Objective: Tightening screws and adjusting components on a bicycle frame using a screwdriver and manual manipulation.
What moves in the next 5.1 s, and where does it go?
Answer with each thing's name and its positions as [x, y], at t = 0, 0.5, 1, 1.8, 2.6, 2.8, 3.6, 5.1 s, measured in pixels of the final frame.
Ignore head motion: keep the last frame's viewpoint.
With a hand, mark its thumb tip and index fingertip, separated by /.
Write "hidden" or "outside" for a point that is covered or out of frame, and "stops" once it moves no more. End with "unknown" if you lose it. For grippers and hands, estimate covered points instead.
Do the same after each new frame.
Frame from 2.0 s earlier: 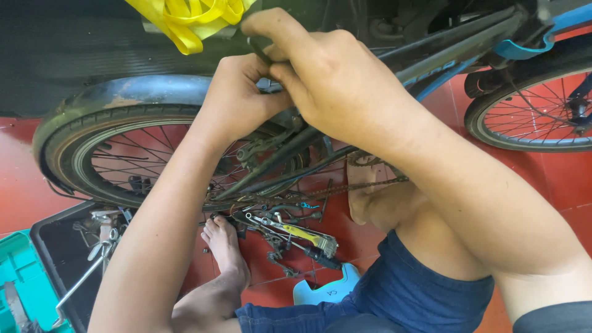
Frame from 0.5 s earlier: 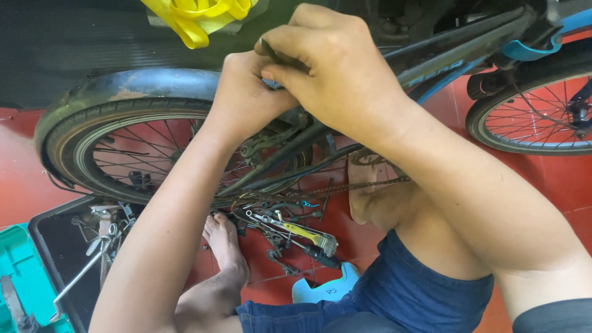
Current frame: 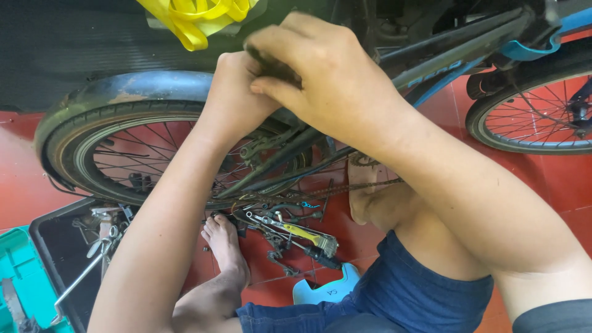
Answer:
screwdriver with orange collar: [276, 67] [262, 61] [238, 53] [201, 84] [194, 35] [215, 34] [296, 33] [290, 45]
left hand: [285, 84]/[286, 85] [291, 77]/[280, 88] [240, 76]/[231, 71] [257, 123]/[221, 96] [208, 43]/[198, 55] [232, 16]/[250, 20] [308, 55]/[318, 55] [307, 87]/[309, 82]
right hand: [260, 88]/[257, 54] [286, 73]/[262, 44] [323, 102]/[318, 111] [320, 100]/[317, 106] [328, 98]/[317, 111] [321, 72]/[279, 44] [292, 34]/[305, 19] [293, 49]/[274, 13]

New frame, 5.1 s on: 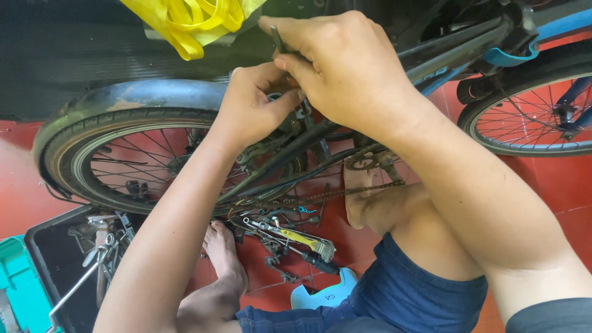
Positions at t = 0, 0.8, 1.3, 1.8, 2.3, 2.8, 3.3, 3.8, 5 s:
screwdriver with orange collar: [281, 54] [279, 66] [291, 67] [294, 73] [297, 79] [295, 80] [302, 83] [301, 85] [310, 90]
left hand: [299, 93]/[301, 89] [292, 94]/[268, 103] [290, 101]/[295, 101] [285, 102]/[279, 98] [297, 98]/[302, 94] [295, 105]/[293, 102] [301, 105]/[303, 100] [299, 105]/[308, 97] [303, 110]/[309, 102]
right hand: [285, 58]/[266, 24] [278, 83]/[267, 52] [286, 77]/[269, 42] [289, 88]/[301, 64] [302, 91]/[299, 70] [303, 95]/[294, 78] [308, 92]/[294, 73] [300, 94]/[303, 79] [302, 101]/[317, 88]

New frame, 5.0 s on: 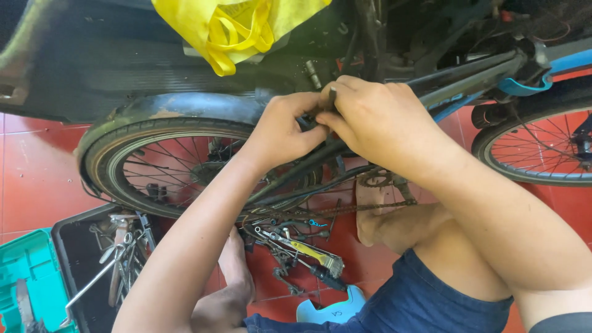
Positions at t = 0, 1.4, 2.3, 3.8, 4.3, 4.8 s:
screwdriver with orange collar: [330, 109] [322, 107] [322, 94] [318, 99] [317, 96] [310, 93]
left hand: [322, 126]/[328, 120] [318, 127]/[314, 125] [317, 120]/[307, 122] [311, 122]/[296, 126] [309, 119]/[295, 122] [306, 114]/[301, 118]
right hand: [323, 118]/[336, 107] [320, 117]/[342, 108] [310, 109]/[337, 100] [308, 112]/[332, 96] [309, 110]/[329, 95] [305, 106]/[320, 87]

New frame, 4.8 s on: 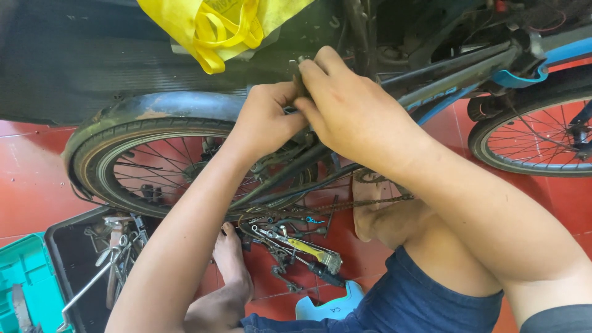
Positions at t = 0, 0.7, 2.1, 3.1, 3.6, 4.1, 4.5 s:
screwdriver with orange collar: [302, 91] [309, 92] [302, 95] [358, 102] [348, 202] [322, 181] [328, 180]
left hand: [299, 112]/[294, 117] [303, 115]/[301, 114] [314, 121]/[307, 115] [314, 125]/[313, 125] [311, 108]/[309, 114] stops
right hand: [297, 105]/[312, 84] [298, 107]/[322, 94] [309, 109]/[321, 103] [363, 97]/[364, 98] [345, 156]/[339, 153] [321, 146]/[331, 148] [323, 136]/[332, 153]

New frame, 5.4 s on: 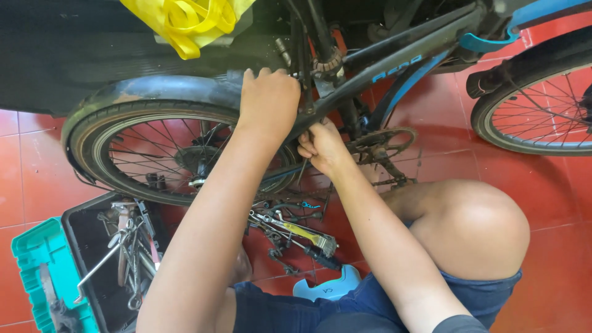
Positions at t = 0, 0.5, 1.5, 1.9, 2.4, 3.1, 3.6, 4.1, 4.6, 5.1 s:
screwdriver with orange collar: [306, 159] [309, 158] [308, 163] [310, 160] [309, 159] [327, 162] [300, 120] [254, 67] stops
left hand: [278, 97]/[286, 97] [295, 93]/[293, 91] [285, 111]/[288, 106] [288, 104]/[290, 105] [283, 97]/[286, 102] [303, 150]/[303, 144] [296, 126]/[301, 111] [254, 66]/[252, 57] [255, 65]/[253, 56] [262, 65]/[249, 68]
right hand: [302, 119]/[305, 127] [301, 120]/[302, 124] [307, 120]/[308, 124] [303, 121]/[304, 128] [303, 116]/[303, 126] [334, 132]/[324, 136] [302, 115]/[294, 90] [308, 119]/[311, 126] [304, 115]/[300, 120] [302, 118]/[303, 129]

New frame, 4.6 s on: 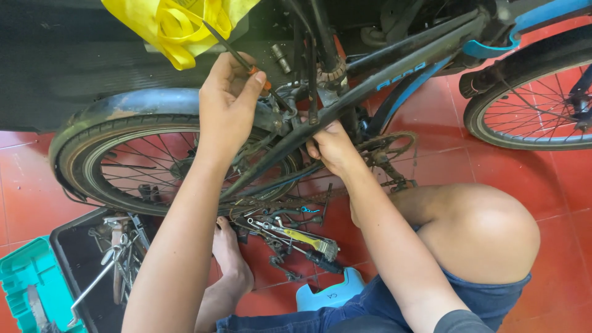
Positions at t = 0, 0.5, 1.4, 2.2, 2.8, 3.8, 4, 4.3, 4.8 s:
left hand: [259, 76]/[257, 66] [267, 76]/[253, 79] [272, 83]/[266, 79] [267, 85]/[267, 78] [274, 88]/[267, 70] [275, 92]/[268, 78] [266, 97]/[270, 81] [278, 91]/[267, 81] [282, 89]/[269, 75]

